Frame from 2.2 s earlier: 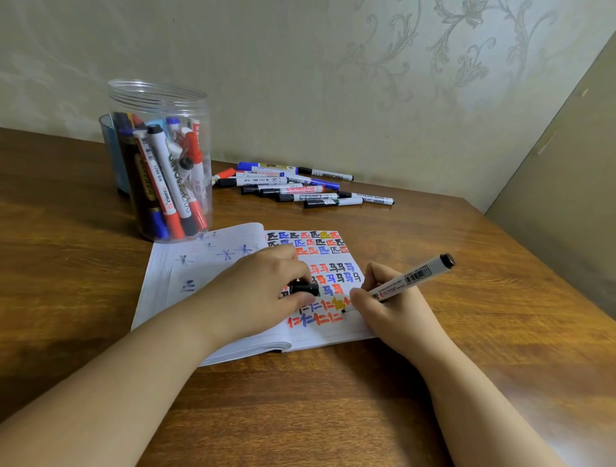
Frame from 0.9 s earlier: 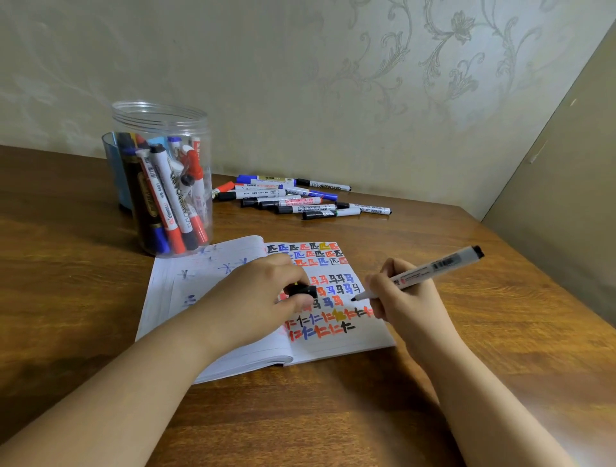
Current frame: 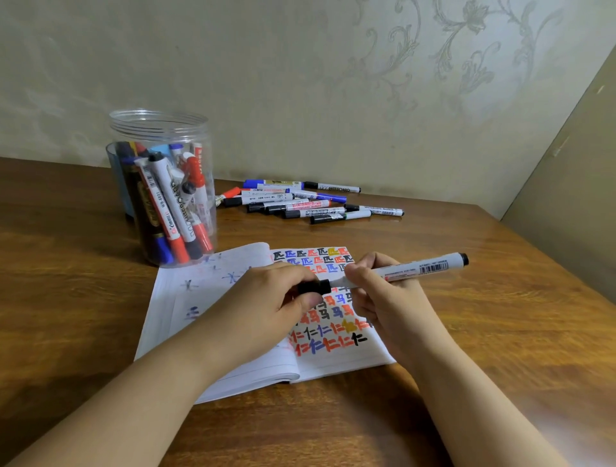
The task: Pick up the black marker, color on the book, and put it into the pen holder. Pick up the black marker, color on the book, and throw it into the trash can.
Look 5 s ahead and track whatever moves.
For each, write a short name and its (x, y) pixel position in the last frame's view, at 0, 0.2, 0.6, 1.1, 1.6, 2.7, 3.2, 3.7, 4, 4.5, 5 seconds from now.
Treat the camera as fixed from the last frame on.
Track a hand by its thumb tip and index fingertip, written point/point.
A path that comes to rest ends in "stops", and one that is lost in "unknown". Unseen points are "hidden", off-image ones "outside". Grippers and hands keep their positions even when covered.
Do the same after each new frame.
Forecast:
black marker with white barrel: (390, 273) (390, 272) (379, 279) (375, 269) (268, 140) (197, 150) stops
black marker with black-and-white barrel: (341, 217) (341, 217) (341, 217) (341, 217) (341, 217) (341, 217) (333, 221) (340, 251) (344, 299) (340, 326) (340, 324)
left hand: (322, 291)/(331, 280) (325, 291)/(332, 283) (331, 294)/(336, 292) (327, 285)/(331, 287) (198, 213)/(201, 176) (269, 223)/(271, 210) (276, 230)/(280, 216) (323, 242)/(323, 224) (313, 288)/(318, 290) (299, 315)/(317, 311) (297, 316)/(313, 308)
right hand: (341, 269)/(360, 279) (344, 268)/(364, 280) (333, 267)/(358, 288) (339, 262)/(346, 282) (300, 122)/(287, 136) (318, 194)/(315, 193) (329, 216)/(322, 209) (323, 251)/(312, 235) (318, 293)/(309, 271) (303, 345)/(297, 317) (310, 336)/(305, 326)

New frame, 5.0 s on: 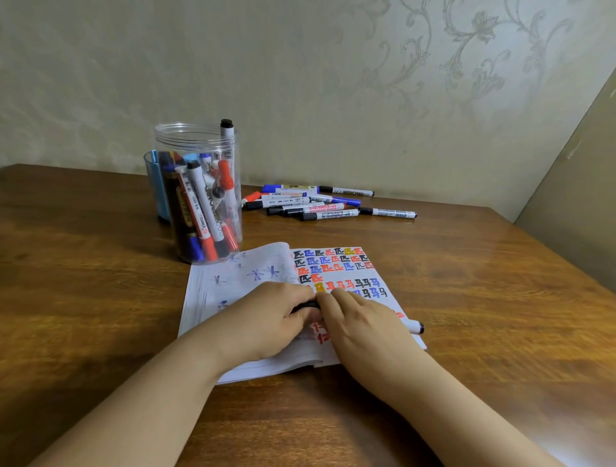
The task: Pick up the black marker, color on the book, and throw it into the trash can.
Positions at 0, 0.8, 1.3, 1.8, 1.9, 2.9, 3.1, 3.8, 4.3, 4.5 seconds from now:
black marker with black-and-white barrel: (358, 316) (413, 329) (460, 294) (449, 311) (447, 312) (464, 311) (439, 293) (392, 276) (385, 287) (384, 286)
left hand: (319, 308)/(333, 301) (329, 292)/(335, 281) (347, 320)/(353, 302) (345, 320)/(347, 308) (345, 321)/(346, 309) (343, 316)/(345, 310) (334, 303)/(341, 289) (326, 290)/(334, 276) (336, 303)/(344, 290) (338, 305)/(344, 287)
right hand: (330, 327)/(325, 318) (380, 291)/(378, 271) (415, 274)/(399, 298) (390, 306)/(413, 320) (389, 306)/(410, 321) (404, 299)/(422, 314) (378, 289)/(391, 297) (359, 263)/(376, 280) (350, 277)/(374, 290) (349, 276)/(370, 289)

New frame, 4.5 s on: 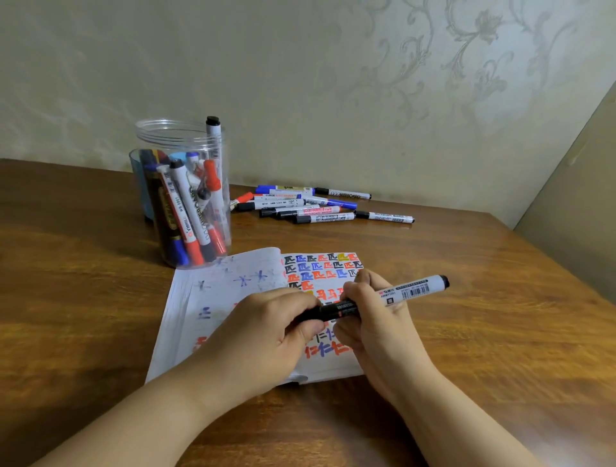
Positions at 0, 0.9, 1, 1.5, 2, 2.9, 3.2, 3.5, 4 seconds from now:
black marker with printed white barrel: (325, 218) (325, 218) (325, 218) (325, 218) (325, 218) (318, 219) (321, 222) (339, 284) (365, 321)

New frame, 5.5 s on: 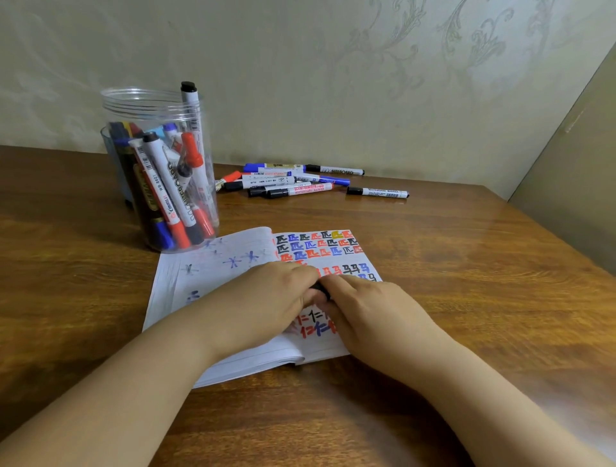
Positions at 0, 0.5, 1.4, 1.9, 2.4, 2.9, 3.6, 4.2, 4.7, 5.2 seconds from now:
black marker with printed white barrel: (354, 301) (378, 298) (452, 291) (438, 301) (441, 298) (445, 299) (391, 236) (379, 252) (379, 257) hidden
left hand: (327, 289)/(321, 293) (326, 282)/(316, 280) (346, 308)/(349, 293) (348, 310)/(353, 297) (346, 309)/(349, 299) (346, 309)/(349, 299) (315, 260)/(320, 244) (331, 267)/(325, 266) (330, 275)/(315, 280) outside
right hand: (311, 296)/(317, 297) (340, 286)/(340, 247) (395, 274)/(396, 300) (376, 298)/(400, 314) (381, 294)/(406, 311) (387, 298)/(412, 313) (356, 223)/(367, 235) (344, 238)/(370, 258) (339, 242)/(363, 262) (58, 305)/(38, 342)

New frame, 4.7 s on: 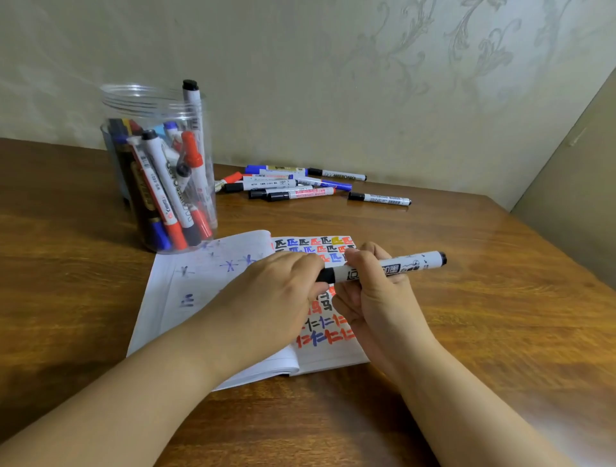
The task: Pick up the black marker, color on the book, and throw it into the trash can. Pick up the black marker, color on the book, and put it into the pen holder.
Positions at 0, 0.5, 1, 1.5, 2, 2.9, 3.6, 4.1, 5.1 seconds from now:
black marker with printed white barrel: (380, 268) outside hidden hidden hidden hidden hidden hidden hidden
black marker with printed white barrel: (379, 198) (379, 198) (379, 198) (379, 198) (379, 198) (380, 200) (372, 276) (355, 311) (343, 315)
left hand: (328, 284)/(313, 288) outside unknown
right hand: (339, 250)/(363, 271) (35, 313)/(13, 351) unknown

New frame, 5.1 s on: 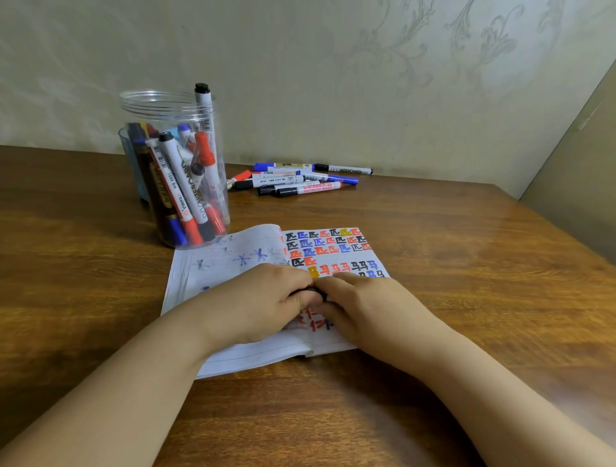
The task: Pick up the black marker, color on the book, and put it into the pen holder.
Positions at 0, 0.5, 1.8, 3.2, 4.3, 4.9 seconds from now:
black marker with printed white barrel: (354, 299) (352, 288) (352, 284) (352, 286) (413, 297) (454, 283)
left hand: (324, 294)/(318, 307) (321, 269)/(321, 275) (319, 277)/(323, 278) (321, 279)/(324, 281) (326, 281)/(334, 264) (338, 299)/(338, 287)
right hand: (312, 296)/(302, 279) (311, 288)/(305, 269) (319, 286)/(314, 269) (320, 297)/(313, 284) (386, 266)/(386, 242) (405, 259)/(406, 283)

